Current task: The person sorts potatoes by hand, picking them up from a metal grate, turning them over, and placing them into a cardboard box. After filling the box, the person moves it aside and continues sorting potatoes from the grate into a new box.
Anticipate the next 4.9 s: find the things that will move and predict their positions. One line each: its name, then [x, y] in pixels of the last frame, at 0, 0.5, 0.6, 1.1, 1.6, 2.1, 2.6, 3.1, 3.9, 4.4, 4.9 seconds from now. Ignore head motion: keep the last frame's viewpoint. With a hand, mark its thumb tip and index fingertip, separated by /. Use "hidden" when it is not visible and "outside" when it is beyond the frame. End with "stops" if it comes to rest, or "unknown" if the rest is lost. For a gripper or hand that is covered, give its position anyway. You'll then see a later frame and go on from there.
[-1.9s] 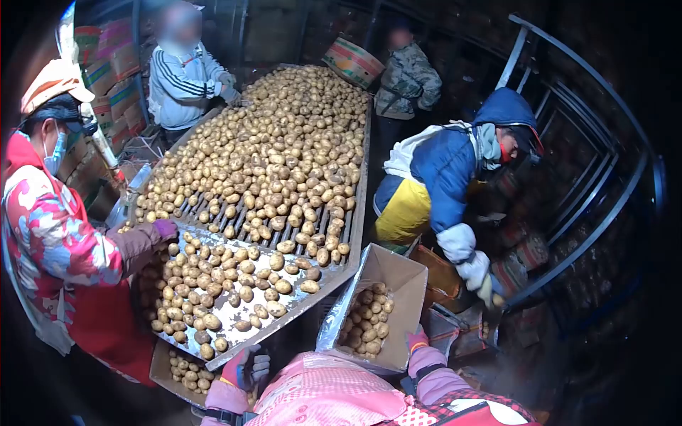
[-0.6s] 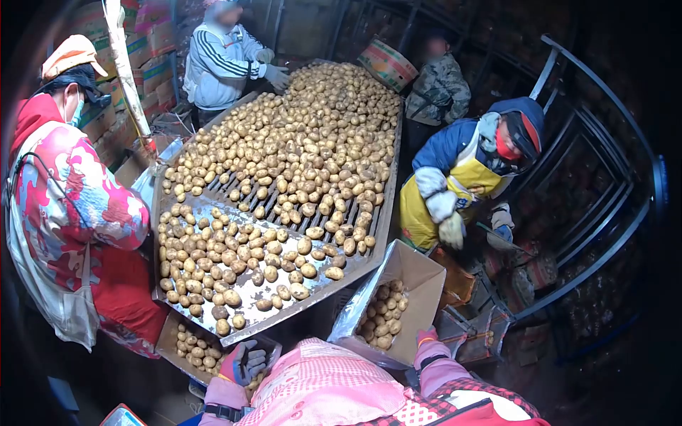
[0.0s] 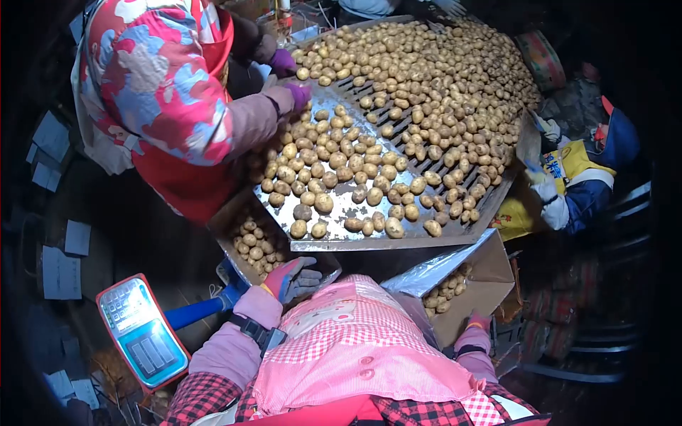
left hand: [302, 260]/[314, 262] [299, 265]/[313, 269] [294, 261]/[310, 266] [292, 258]/[309, 263] [293, 258]/[309, 262] [309, 253]/[322, 258] [323, 235]/[334, 243] [322, 230]/[332, 240] [323, 235]/[333, 245] [324, 231]/[336, 244] [318, 228]/[329, 239]
right hand: [475, 312]/[486, 315] [458, 239]/[478, 227] [461, 222]/[484, 209] [408, 198]/[418, 187] [525, 125]/[540, 122] [441, 216]/[454, 200] [407, 215]/[409, 200] [404, 189]/[405, 171] [426, 232]/[428, 210] [424, 216]/[433, 197] [414, 218]/[430, 199]

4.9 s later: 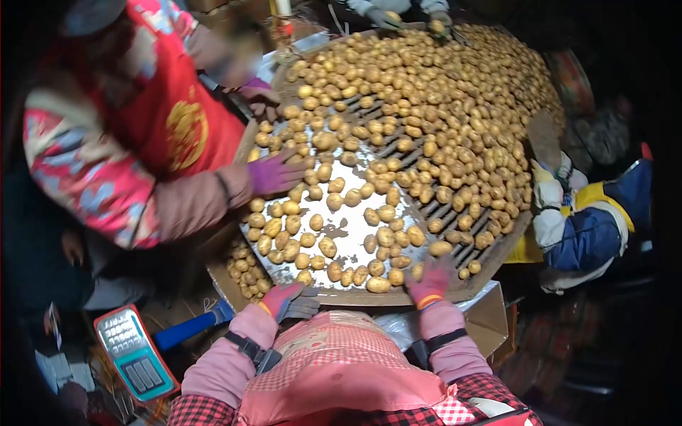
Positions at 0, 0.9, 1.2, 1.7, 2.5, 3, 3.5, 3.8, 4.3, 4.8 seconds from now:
left hand: [300, 282]/[313, 291] [293, 282]/[300, 290] [293, 284]/[305, 294] [296, 282]/[308, 291] [402, 295]/[404, 288] [307, 276]/[312, 284] [297, 282]/[300, 289] [296, 279]/[306, 291] [299, 276]/[307, 286] [303, 287]/[312, 292]
right hand: [406, 273]/[427, 253] [449, 163]/[457, 150] [421, 220]/[424, 201] [395, 167]/[396, 149] [404, 157]/[401, 148] [379, 149]/[388, 143] [401, 150]/[394, 149] [449, 171]/[432, 161] [480, 316]/[472, 308] [488, 402]/[485, 401]

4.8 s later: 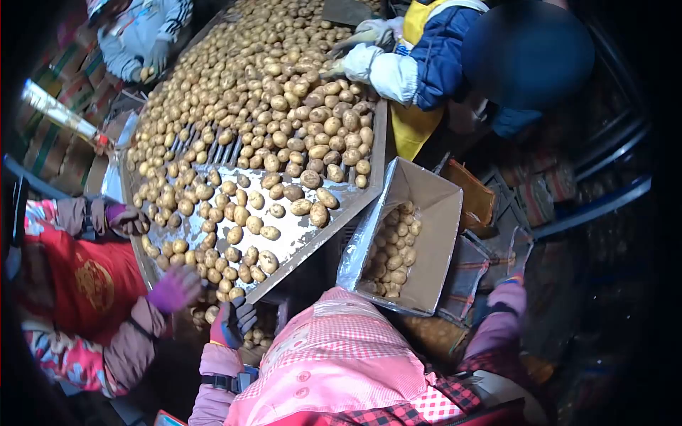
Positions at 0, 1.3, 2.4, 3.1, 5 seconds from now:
small yellow potato: hidden [253, 275] [239, 311] [238, 310] [353, 316]
left hand: [224, 301]/[241, 299] [250, 257]/[267, 256] [233, 295]/[249, 297] [233, 291]/[249, 293] [350, 322]/[358, 297]
right hand: [515, 252]/[513, 254] [328, 206]/[317, 168] [297, 76]/[312, 68] [231, 165]/[236, 154] [442, 312]/[440, 305]

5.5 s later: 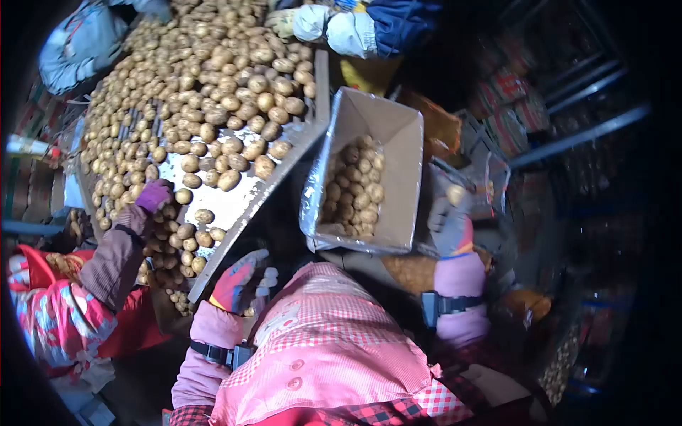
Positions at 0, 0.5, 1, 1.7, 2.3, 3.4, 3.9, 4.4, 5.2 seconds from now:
potato with a dark blemish: hidden hidden hidden [223, 189] [223, 238] [257, 270] [264, 256] [272, 240] [257, 200]
left hand: [250, 262]/[266, 254] [211, 281]/[229, 271] [179, 309]/[190, 296] [180, 291]/[194, 279] [189, 263]/[213, 252] [251, 298]/[208, 277] [255, 288]/[219, 260] [255, 270]/[232, 238] [219, 299]/[230, 287]
right hand: [456, 196]/[435, 188] [363, 176]/[357, 173] [225, 202]/[220, 152] [214, 136]/[202, 117] [215, 261]/[197, 235] [254, 220]/[258, 201] [241, 289]/[230, 258] [257, 225]/[256, 206] [248, 206]/[248, 184]

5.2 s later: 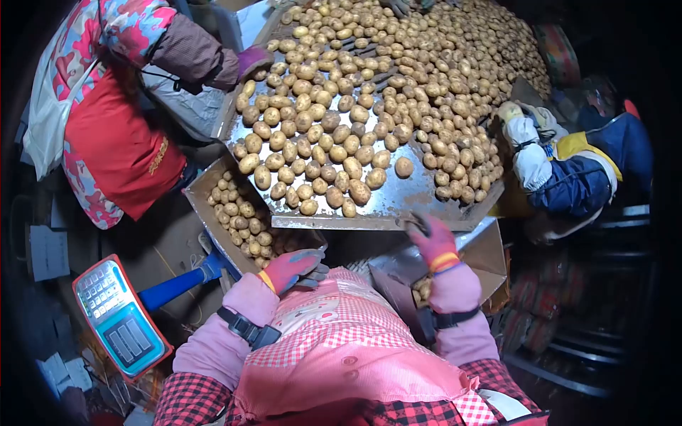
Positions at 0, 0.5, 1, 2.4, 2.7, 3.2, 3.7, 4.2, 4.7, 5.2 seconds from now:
potato with a dark blemish: [404, 226] [417, 206] hidden hidden hidden hidden hidden hidden hidden hidden
large yellow potato: hidden hidden hidden hidden hidden [408, 167] [392, 165] [396, 219] [394, 245] [407, 242]
left hand: [311, 256]/[321, 254] [278, 249]/[288, 248] [256, 255]/[266, 252] [314, 228]/[319, 225] [365, 222]/[365, 219] [360, 207]/[366, 184] [342, 229]/[345, 207] [384, 236]/[385, 187] [410, 267]/[411, 235] [420, 247]/[418, 237]
right hand: [410, 229]/[419, 214] [420, 211]/[414, 196] [357, 197]/[345, 167] [462, 144]/[475, 137] [426, 156]/[437, 133] [437, 209]/[439, 195] [391, 169]/[396, 160] [425, 185]/[379, 215] [404, 240]/[400, 226] [433, 227]/[413, 228]

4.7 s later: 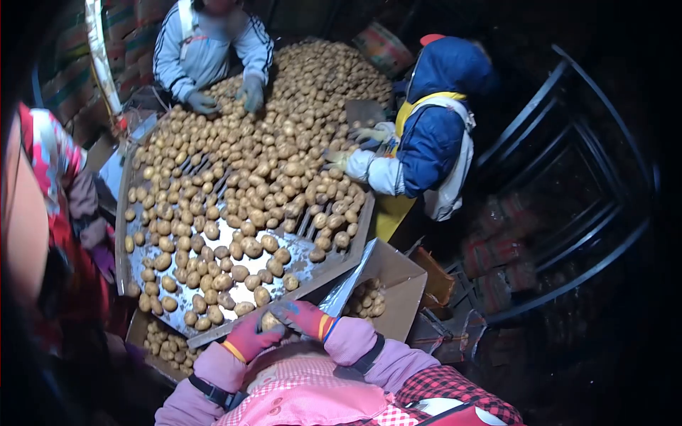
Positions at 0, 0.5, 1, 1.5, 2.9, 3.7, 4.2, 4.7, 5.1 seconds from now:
large yellow potato: [272, 322] [287, 312] [288, 327] [276, 321] hidden [301, 241] [375, 277] [416, 290] [381, 290]
round speckled potato: [291, 282] [291, 282] [291, 282] [291, 282] [291, 282] [280, 255] [352, 283] hidden hidden
left hand: [281, 334]/[278, 308] [285, 315]/[290, 305] [277, 315]/[297, 318] [271, 319]/[272, 309] [248, 325]/[251, 326] [249, 317]/[252, 314] [272, 324]/[277, 321] [273, 329]/[277, 325] [269, 331]/[272, 327]
right hand: [276, 314]/[274, 303] [300, 290]/[292, 297] [288, 318]/[290, 309] [270, 339]/[273, 304] [339, 276]/[341, 266] [319, 222]/[279, 230] [388, 273]/[360, 267] [428, 289]/[410, 281] [410, 285]/[387, 278]

